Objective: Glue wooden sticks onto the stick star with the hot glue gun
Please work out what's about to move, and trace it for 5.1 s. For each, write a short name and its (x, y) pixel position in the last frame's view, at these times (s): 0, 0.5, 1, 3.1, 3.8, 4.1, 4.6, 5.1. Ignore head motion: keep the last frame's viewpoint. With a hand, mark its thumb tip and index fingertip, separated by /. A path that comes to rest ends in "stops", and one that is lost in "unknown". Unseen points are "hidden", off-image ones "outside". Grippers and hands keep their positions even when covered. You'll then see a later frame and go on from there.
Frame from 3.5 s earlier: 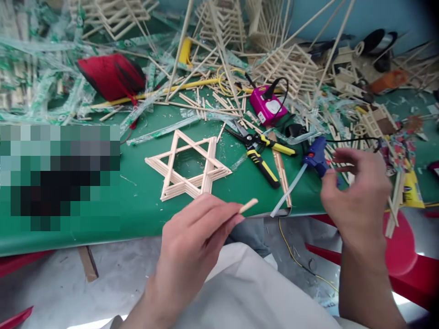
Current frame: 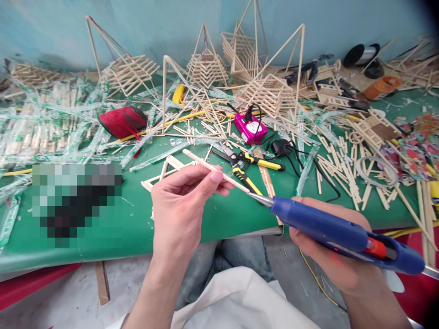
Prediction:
thin wooden stick: (217, 172) (215, 169) (215, 169) (179, 193) (170, 197) (165, 200) (161, 203) (160, 201)
blue hot glue gun: (336, 231) (333, 228) (335, 228) (319, 193) stops
left hand: (227, 169)/(224, 174) (227, 165)/(221, 170) (222, 166)/(220, 168) (179, 202)/(185, 195) (161, 208)/(148, 185) (153, 214)/(138, 194) (161, 208)/(162, 203) (158, 203)/(158, 204)
right hand: (286, 224)/(299, 237) (288, 222)/(319, 240) (287, 224)/(314, 240) (205, 200)/(188, 195) (196, 194)/(182, 193) (197, 194)/(178, 196) (191, 200)/(176, 201) (177, 203)/(169, 200)

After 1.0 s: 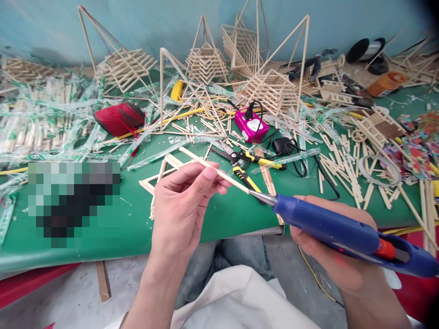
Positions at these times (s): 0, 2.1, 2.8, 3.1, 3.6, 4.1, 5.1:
thin wooden stick: (215, 170) (177, 194) (168, 198) (163, 201) (159, 204) (158, 202) (167, 202)
blue hot glue gun: (340, 230) (320, 193) stops
left hand: (222, 167)/(220, 169) (178, 203)/(184, 196) (159, 209)/(145, 185) (151, 216)/(135, 194) (159, 209)/(161, 204) (156, 204)/(156, 205) (163, 201)/(160, 206)
right hand: (289, 226)/(317, 243) (204, 200)/(187, 196) (195, 195)/(181, 193) (196, 194)/(177, 197) (190, 201)/(175, 201) (176, 204)/(167, 201) (185, 197)/(176, 198)

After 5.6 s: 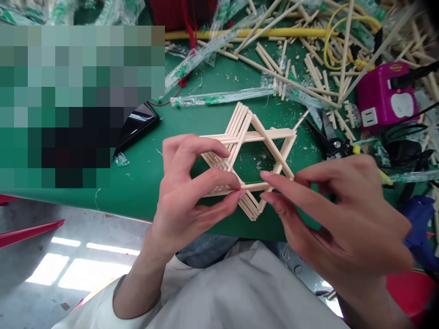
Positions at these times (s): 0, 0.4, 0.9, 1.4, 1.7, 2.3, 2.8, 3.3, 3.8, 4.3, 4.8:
left hand: (239, 182)/(237, 189) (231, 184)/(236, 187) (227, 181)/(236, 186) (227, 181)/(239, 185) (229, 178)/(238, 187) (229, 188)/(234, 163) (232, 189)/(237, 172) (230, 187)/(233, 176) (232, 188)/(233, 179) (230, 188)/(230, 178) (234, 188)/(229, 180)

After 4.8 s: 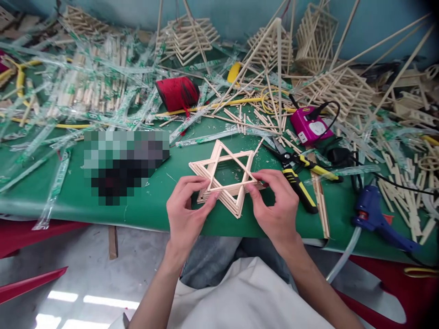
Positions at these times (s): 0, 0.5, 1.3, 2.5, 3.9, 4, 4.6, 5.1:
layered wooden stick star: (226, 177) (226, 178) (232, 166) (278, 161) (267, 171) (268, 171) (265, 172) (266, 168)
thin wooden stick: (232, 186) (230, 187) (240, 190) hidden hidden hidden hidden hidden
left hand: (218, 192)/(212, 185) (212, 196)/(204, 188) (209, 196)/(201, 184) (236, 208)/(233, 199) (240, 190)/(233, 191) (240, 191)/(234, 192) (245, 197)/(236, 196) (245, 191)/(230, 192)
right hand: (251, 184)/(250, 178) (250, 188)/(250, 176) (265, 193)/(271, 179) (338, 195)/(306, 166) (313, 174)/(287, 170) (315, 174)/(289, 172) (311, 173)/(295, 170) (314, 174)/(291, 174)

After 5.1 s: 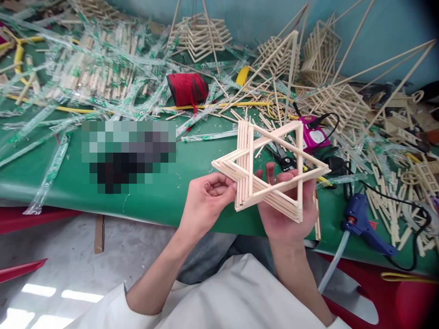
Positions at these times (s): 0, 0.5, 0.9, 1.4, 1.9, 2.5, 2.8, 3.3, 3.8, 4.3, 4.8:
layered wooden stick star: (270, 169) (267, 172) (262, 168) (263, 167) (261, 161) (264, 158) (262, 159) (261, 160) (261, 161) (260, 158) (276, 154)
left hand: (251, 189)/(235, 189) (249, 202)/(241, 196) (246, 196)/(242, 185) (244, 191)/(235, 187) (236, 176)/(232, 177) (242, 172)/(233, 175) (244, 179)/(232, 179) (248, 180)/(232, 181) (246, 178)/(233, 186) (244, 166)/(233, 178) (231, 165)/(229, 170)
right hand: (316, 177)/(295, 176) (313, 177)/(292, 179) (304, 174)/(290, 171) (303, 173)/(292, 169) (300, 168)/(289, 165) (301, 163)/(289, 162) (300, 164)/(288, 162) (297, 167)/(286, 164) (297, 167)/(287, 163) (292, 168)/(286, 157) (303, 165)/(299, 156)

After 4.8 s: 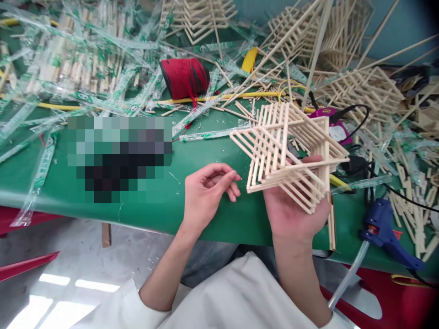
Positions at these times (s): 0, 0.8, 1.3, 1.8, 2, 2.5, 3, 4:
layered wooden stick star: (289, 155) (300, 170) (251, 162) (240, 171) (255, 167) hidden hidden hidden
left hand: (237, 170)/(235, 175) (230, 141)/(228, 112) (191, 150)/(202, 133) (282, 198)/(224, 100) (300, 209)/(238, 71) unknown
right hand: (322, 170)/(321, 160) (302, 204)/(282, 197) (240, 213)/(227, 195) (223, 217)/(217, 189) (252, 240)/(257, 194) (429, 215)/(388, 182) (352, 193)/(332, 178) (272, 161)/(258, 166)

